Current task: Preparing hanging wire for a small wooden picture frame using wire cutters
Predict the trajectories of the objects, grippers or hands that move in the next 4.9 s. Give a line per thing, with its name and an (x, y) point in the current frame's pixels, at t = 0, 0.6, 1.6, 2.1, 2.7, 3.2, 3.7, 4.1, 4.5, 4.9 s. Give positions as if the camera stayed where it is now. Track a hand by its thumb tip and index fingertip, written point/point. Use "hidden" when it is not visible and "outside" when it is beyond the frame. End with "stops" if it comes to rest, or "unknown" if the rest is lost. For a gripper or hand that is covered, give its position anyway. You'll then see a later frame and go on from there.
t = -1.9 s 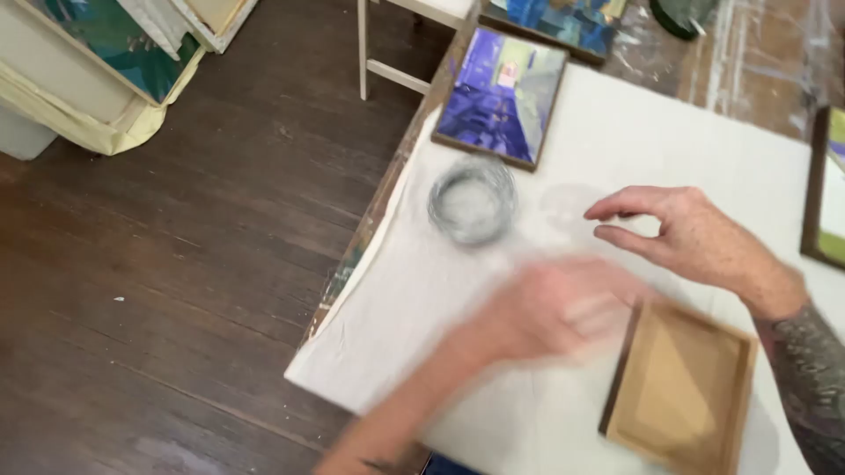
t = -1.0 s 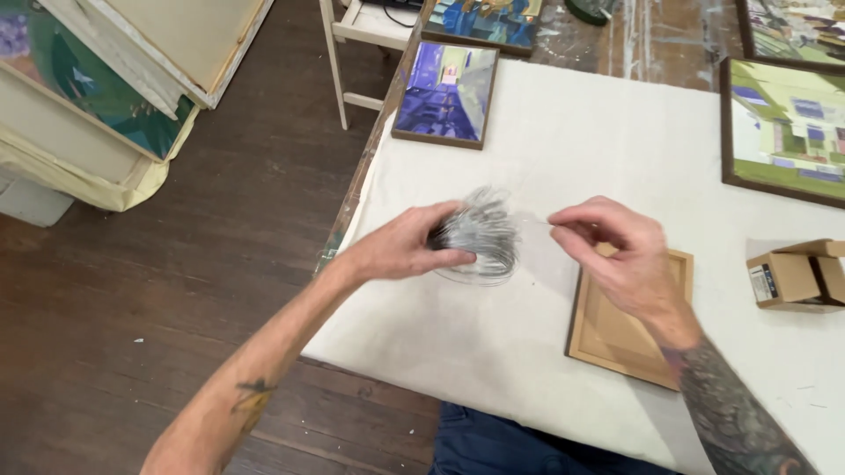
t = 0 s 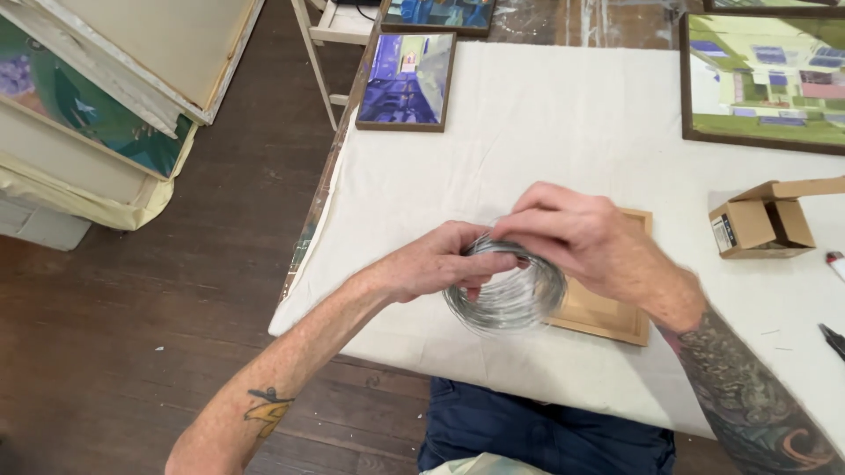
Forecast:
coil of silver wire: (504, 284) (501, 268) (467, 197) (427, 162) (416, 263) (376, 199) stops
length of thin silver wire: hidden hidden hidden (625, 137) (681, 377) (570, 327) (553, 309) (579, 309) (591, 319) (585, 310)
left hand: (516, 263)/(523, 272) (506, 242)/(518, 259) (429, 173)/(453, 175) (367, 160)/(394, 141) (385, 275)/(396, 282) (350, 218)/(373, 206) (556, 347)/(565, 309) (503, 314)/(511, 311) (516, 297)/(520, 296) (510, 292)/(515, 291)
right hand: (515, 248)/(493, 224) (558, 209)/(541, 195) (631, 227)/(626, 213) (578, 226)/(573, 218) (742, 319)/(699, 304) (639, 316)/(598, 308) (587, 306)/(591, 303) (648, 303)/(647, 294) (666, 320)/(668, 310) (666, 325)/(679, 305)

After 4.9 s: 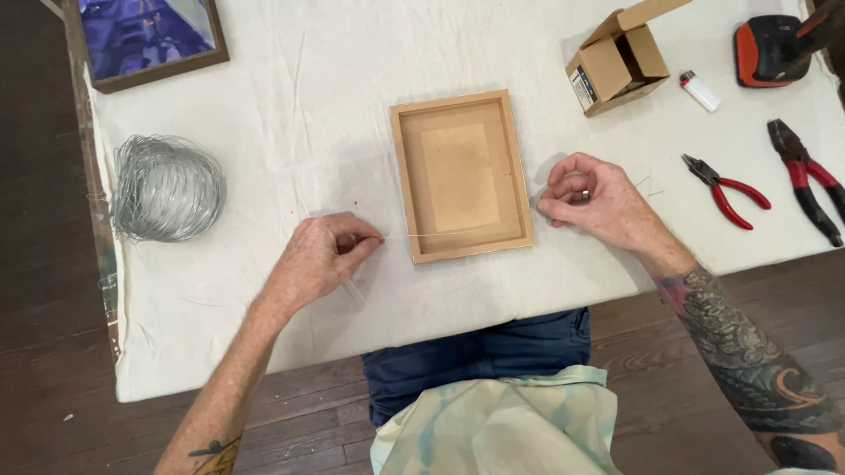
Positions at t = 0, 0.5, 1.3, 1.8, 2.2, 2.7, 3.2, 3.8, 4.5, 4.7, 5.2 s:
small red-handled wire cutters: (721, 186) (721, 186) (721, 186) (721, 186) (743, 186) (366, 269) (364, 254) (371, 253) (306, 232) (316, 222) (342, 212)
length of thin silver wire: (459, 231) (454, 232) (459, 239) (425, 215) (408, 206) (361, 132) (340, 112) (334, 104) (304, 111) (296, 124) (328, 146)
left hand: (373, 245)/(379, 241) (370, 247)/(372, 238) (373, 246)/(373, 251) (368, 260)/(366, 264) (355, 252)/(360, 252) (318, 236)/(314, 236) (305, 230)/(302, 232) (303, 230)/(301, 232) (291, 225)/(287, 226) (293, 226)/(290, 227) (300, 227)/(299, 231)
right hand: (541, 213)/(549, 186) (542, 213)/(546, 186) (544, 202)/(550, 186) (770, 190)/(799, 161) (754, 197)/(747, 178) (381, 271)/(390, 286) (382, 257)/(362, 243) (366, 259)/(350, 236) (305, 237)/(293, 189) (321, 228)/(313, 202) (339, 214)/(352, 215)

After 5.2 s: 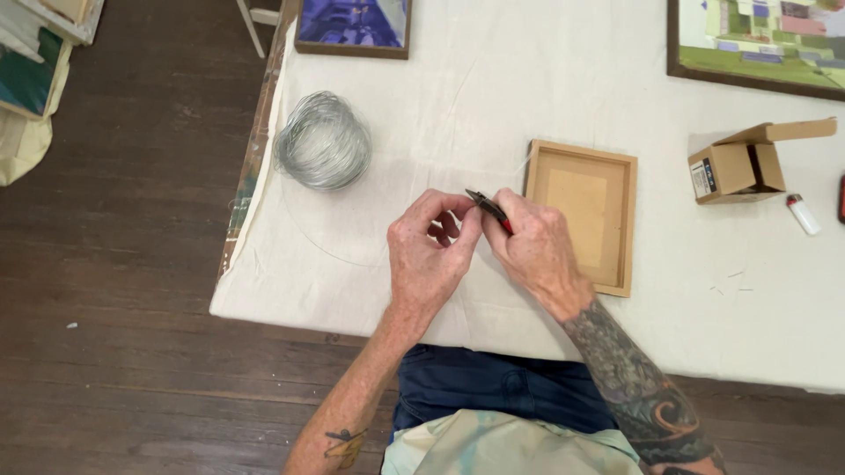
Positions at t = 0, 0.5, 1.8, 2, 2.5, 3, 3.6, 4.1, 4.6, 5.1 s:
small red-handled wire cutters: (492, 211) (672, 269) (809, 303) stops
length of thin silver wire: (532, 152) hidden hidden (538, 193) (645, 233) (616, 259) (573, 263) (569, 262) (588, 230) (585, 254)
left hand: (473, 210)/(475, 212) (447, 206)/(446, 206) (470, 240)/(469, 232) (447, 211)/(449, 206) (629, 269)/(623, 232) (584, 251)/(588, 250) (514, 221)/(523, 207) (519, 241)/(517, 223) (520, 243)/(508, 226) (521, 242)/(511, 213)
right hand: (482, 213)/(492, 218) (661, 268)/(663, 252) (520, 184)/(507, 177) (559, 181)/(547, 173) (578, 282)/(579, 272) (657, 259)/(654, 244) (635, 265)/(637, 237) (633, 266)/(638, 238) (635, 267)/(640, 242) (638, 228)/(647, 216)

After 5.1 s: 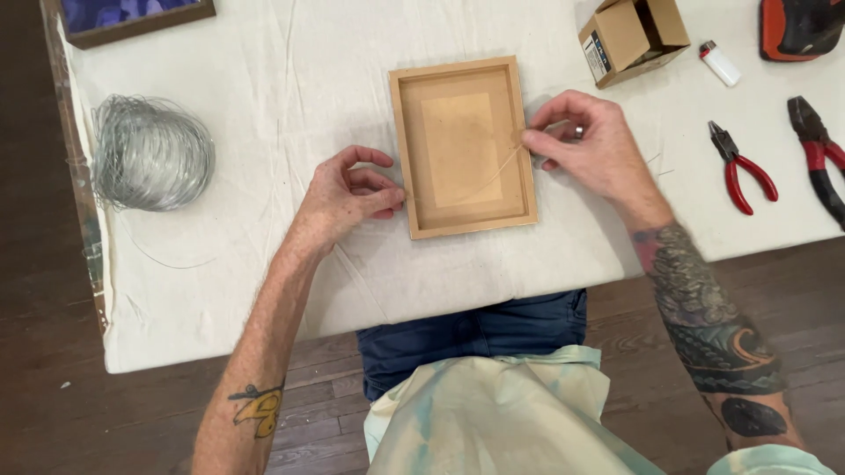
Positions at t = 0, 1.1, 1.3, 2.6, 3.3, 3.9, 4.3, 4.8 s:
small red-handled wire cutters: (737, 162) (737, 162) (737, 162) (737, 162) (737, 162) (737, 162) (731, 166) (629, 208)
length of thin silver wire: (478, 189) (473, 198) (471, 194) (471, 206) (552, 188) (597, 208) (537, 188) (586, 114)
left hand: (404, 199)/(390, 166) (398, 197)/(375, 165) (399, 197)/(373, 165) (398, 198)/(371, 171) (507, 283)/(509, 271) (572, 208)/(571, 175) (554, 200)/(557, 164) (559, 196)/(566, 150)
right hand: (525, 143)/(535, 124) (533, 192)/(537, 182) (535, 192)/(539, 183) (536, 189)/(545, 190) (589, 92)/(596, 89) (616, 217)/(633, 197) (724, 179)/(741, 164) (614, 218)/(581, 194)

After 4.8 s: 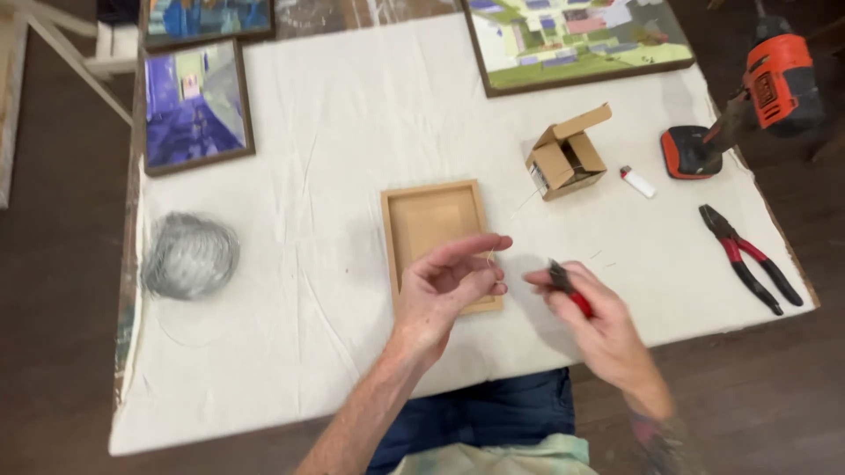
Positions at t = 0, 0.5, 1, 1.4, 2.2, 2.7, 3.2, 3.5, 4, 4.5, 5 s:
small red-handled wire cutters: (569, 288) (512, 288) (512, 294) (505, 294) (494, 318) (480, 299) (466, 293) (467, 293) (460, 289) (441, 288) (435, 287)
length of thin silver wire: (508, 218) (510, 233) (524, 231) (508, 236) (512, 317) (488, 271) (486, 264) (486, 264) (481, 261) (521, 253) (535, 238)
left hand: (496, 275)/(499, 242) (485, 291)/(494, 253) (483, 293)/(498, 257) (481, 289)/(496, 251) (512, 320)/(516, 305) (496, 311)/(493, 339) (489, 302)/(495, 324) (489, 302)/(492, 327) (476, 296)/(476, 323) (453, 290)/(454, 315) (447, 292)/(447, 318)
right hand: (552, 295)/(527, 277) (497, 290)/(493, 285) (494, 297)/(493, 292) (485, 295)/(492, 301) (546, 290)/(501, 228) (494, 272)/(475, 258) (489, 264)/(480, 252) (489, 262)/(479, 253) (482, 259)/(474, 259) (586, 259)/(575, 256) (679, 243)/(669, 259)

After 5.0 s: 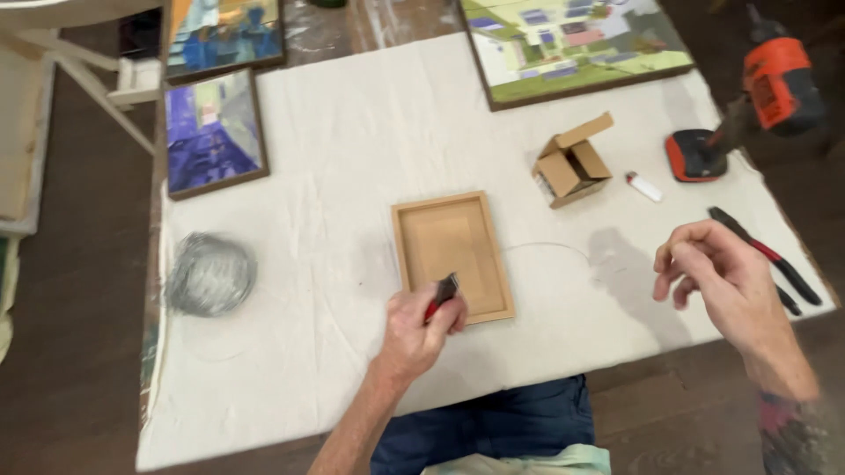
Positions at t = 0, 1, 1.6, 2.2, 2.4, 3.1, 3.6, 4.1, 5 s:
small red-handled wire cutters: (441, 296) (466, 301) (491, 324) (485, 308) (484, 306) (481, 303) (490, 310) (487, 306) (495, 307)
length of thin silver wire: (535, 244) (493, 274) (575, 315) (510, 287) (510, 285) (510, 296) (610, 326) (518, 281) (638, 347)
left hand: (452, 299)/(453, 325) (476, 307)/(479, 325) (505, 330)/(493, 359) (496, 317)/(495, 335) (493, 317)/(492, 333) (490, 312)/(487, 335) (500, 320)/(496, 333) (497, 316)/(489, 335) (507, 316)/(492, 342)
right hand: (677, 243)/(669, 260) (509, 289)/(492, 266) (517, 274)/(501, 264) (517, 300)/(511, 273) (514, 288)/(508, 270) (513, 302)/(511, 270) (516, 276)/(524, 302) (525, 292)/(518, 268) (534, 288)/(524, 289)

